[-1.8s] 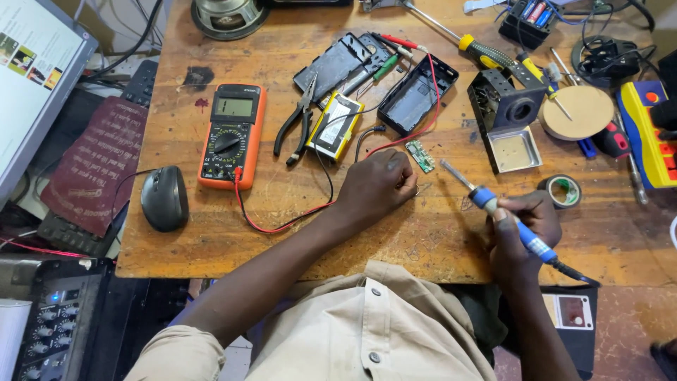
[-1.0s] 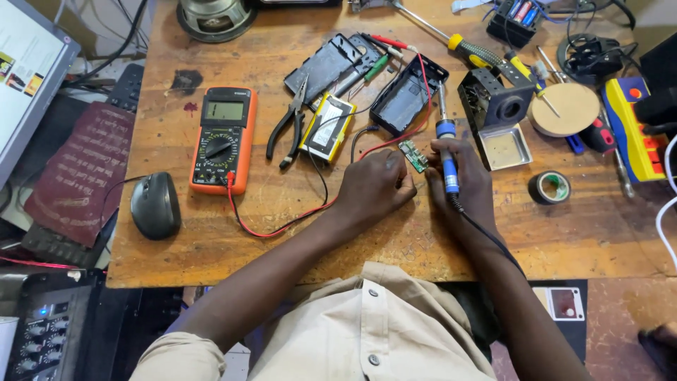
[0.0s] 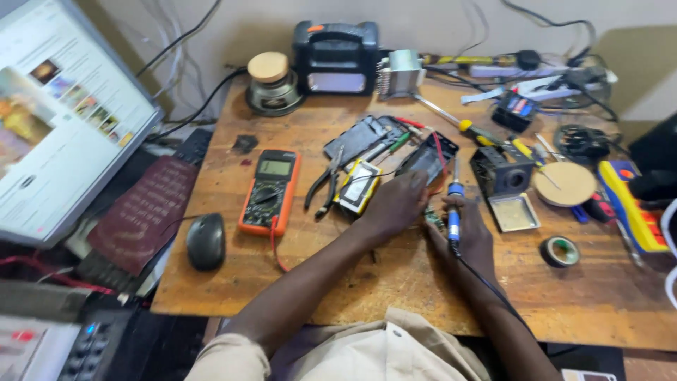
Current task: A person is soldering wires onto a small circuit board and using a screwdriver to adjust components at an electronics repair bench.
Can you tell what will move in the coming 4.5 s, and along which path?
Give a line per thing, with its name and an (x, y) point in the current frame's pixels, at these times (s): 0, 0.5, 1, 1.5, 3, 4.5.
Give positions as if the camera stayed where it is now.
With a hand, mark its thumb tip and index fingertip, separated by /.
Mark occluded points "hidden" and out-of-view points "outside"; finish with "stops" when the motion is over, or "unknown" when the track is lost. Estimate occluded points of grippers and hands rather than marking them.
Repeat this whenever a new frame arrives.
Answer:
blue soldering iron: (455, 207) (457, 208) (490, 205) (489, 204) (459, 175) (445, 184)
small green circuit board: (434, 220) (429, 219) (453, 212) (449, 210) (428, 182) (420, 193)
black power bank case: (428, 159) (420, 163) (400, 149) (400, 151) (426, 194) (413, 205)
red multimeter probe with lead: (413, 124) (413, 124) (415, 121) (391, 127) (388, 154) (388, 154)
left hand: (428, 193)/(422, 188) (382, 162)/(383, 162) (362, 167)/(361, 172) (388, 177)/(381, 182) (419, 223)/(409, 225) (389, 208)/(380, 210)
right hand: (429, 223)/(446, 200) (432, 222)/(446, 200) (461, 211)/(484, 195) (461, 212)/(483, 192) (444, 184)/(454, 169) (430, 194)/(440, 177)

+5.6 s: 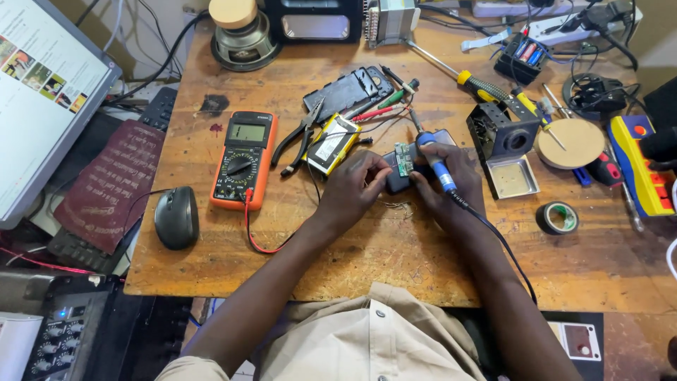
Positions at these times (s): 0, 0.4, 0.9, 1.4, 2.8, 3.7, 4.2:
blue soldering iron: (435, 159) (477, 201) (468, 226) (461, 227) (458, 225) (464, 224) (467, 224)
right hand: (414, 173)/(426, 150) (461, 195)/(468, 189) (454, 217)/(464, 220) (445, 217)/(455, 222) (443, 215)/(453, 219) (452, 214)/(461, 219) (453, 215)/(463, 218)

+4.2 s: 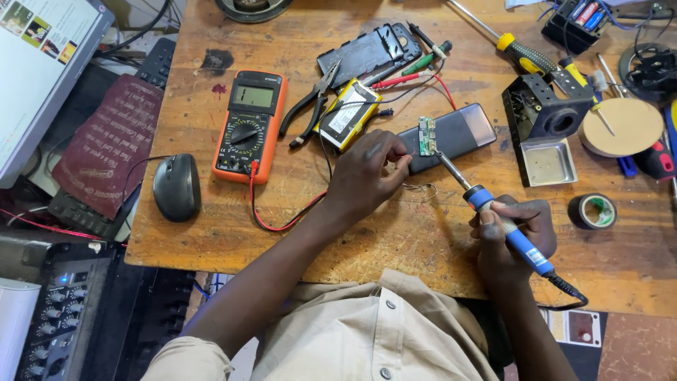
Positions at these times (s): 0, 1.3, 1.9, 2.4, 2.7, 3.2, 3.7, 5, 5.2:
blue soldering iron: (499, 219) (449, 115) (440, 134) (441, 138) (480, 145) (505, 209) (507, 218) (455, 161) (473, 160)
left hand: (408, 158)/(400, 156) (407, 152)/(410, 146) (408, 145)/(410, 145) (407, 154)/(405, 150) (406, 161)/(403, 158) (406, 166)/(405, 159) (407, 166)/(406, 160) (417, 163)/(416, 163) (408, 159)/(406, 160)
right hand: (485, 208)/(495, 212) (440, 155)/(442, 102) (421, 148)/(434, 121) (423, 146)/(439, 124) (465, 143)/(476, 132) (500, 206)/(500, 202) (500, 215)/(498, 211) (440, 163)/(449, 152) (446, 160)/(465, 151)

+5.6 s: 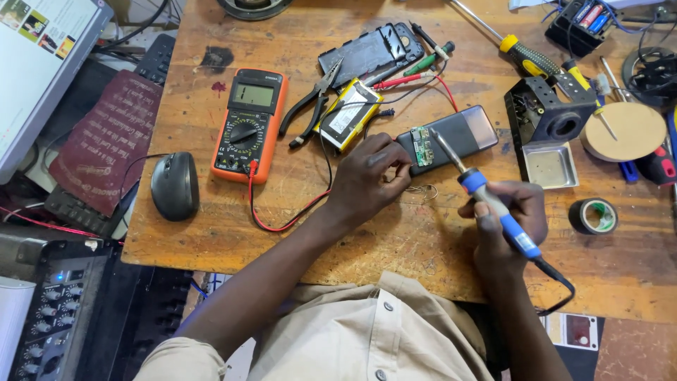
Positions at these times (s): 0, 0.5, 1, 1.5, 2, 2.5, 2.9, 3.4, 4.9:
blue soldering iron: (491, 203) (498, 229) (495, 228) (493, 228) (498, 229) (505, 227) (506, 227) (565, 216) (589, 167)
small green circuit board: (422, 146) (422, 146) (422, 146) (422, 146) (422, 146) (422, 146) (422, 146) (425, 144) (440, 137)
left hand: (405, 164)/(404, 164) (405, 167)/(406, 164) (405, 168)/(406, 162) (405, 169)/(408, 163) (405, 168)/(406, 165) (406, 168)/(407, 163) (408, 165)/(408, 164) (413, 167)/(413, 159) (433, 147)/(436, 130)
right hand: (479, 201)/(491, 188) (491, 227)/(498, 222) (488, 226)/(495, 219) (485, 227)/(493, 220) (492, 226)/(499, 221) (498, 225)/(508, 220) (501, 225)/(511, 216) (569, 210)/(576, 212) (605, 91)/(614, 97)

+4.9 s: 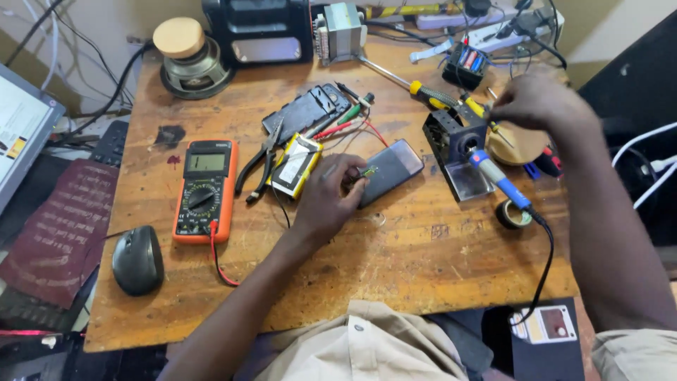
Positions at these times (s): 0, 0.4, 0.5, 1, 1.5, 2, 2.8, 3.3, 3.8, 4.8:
small green circuit board: (369, 173) (362, 179) (361, 181) (356, 175) (348, 173) (345, 168) (341, 172) (338, 172) (339, 170) (331, 168)
small yellow screwdriver: (478, 110) (488, 103) (497, 76) (457, 141) (433, 171) (435, 166) (430, 145) (439, 147) (443, 163) (417, 167)
short thin red wire: hidden (387, 168) (386, 166) (375, 156) (363, 155) (361, 159) (359, 168) (358, 164) (360, 164) (353, 169)
left hand: (365, 182)/(364, 168) (363, 180)/(361, 174) (363, 181)/(359, 176) (358, 176)/(353, 152) (351, 174)/(342, 152) (350, 176)/(348, 156) (348, 180)/(346, 158) (340, 175)/(344, 156) (344, 177)/(345, 157) (335, 169)/(339, 159)
right hand: (485, 117)/(495, 120) (488, 116)/(501, 122) (485, 99)/(498, 103) (421, 150)/(419, 143) (389, 165)/(407, 155) (395, 166)/(412, 155) (405, 147)/(409, 138) (406, 152)/(415, 143) (407, 160)/(422, 150) (371, 175)/(377, 166)

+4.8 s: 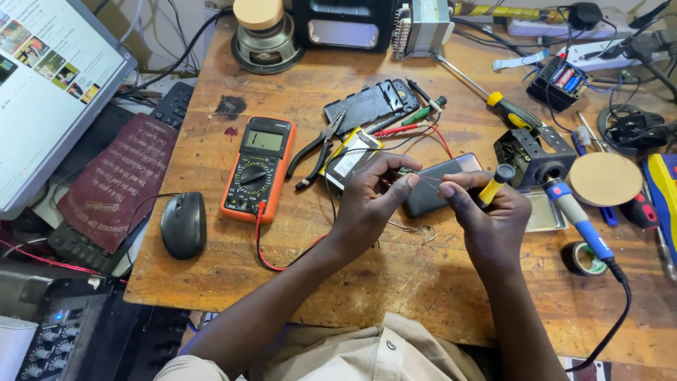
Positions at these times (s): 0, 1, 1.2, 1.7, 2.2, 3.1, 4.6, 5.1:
small green circuit board: (405, 174) (400, 172) (400, 171) (391, 173) (399, 169) (527, 73) (541, 83) (461, 154)
small yellow screwdriver: (493, 187) (474, 184) (481, 181) (489, 183) (494, 172) outside outside (557, 115)
left hand: (413, 176)/(418, 165) (408, 170)/(416, 164) (404, 167)/(417, 161) (398, 167)/(411, 164) (402, 181)/(413, 145) (556, 86)/(582, 28) (586, 96)/(604, 38) (468, 156)/(472, 151)
right hand: (445, 187)/(452, 179) (435, 190)/(442, 189) (438, 187)/(448, 184) (443, 190)/(450, 186) (458, 181)/(456, 175) (605, 75)/(590, 86) (639, 85)/(607, 119) (561, 130)/(527, 131)

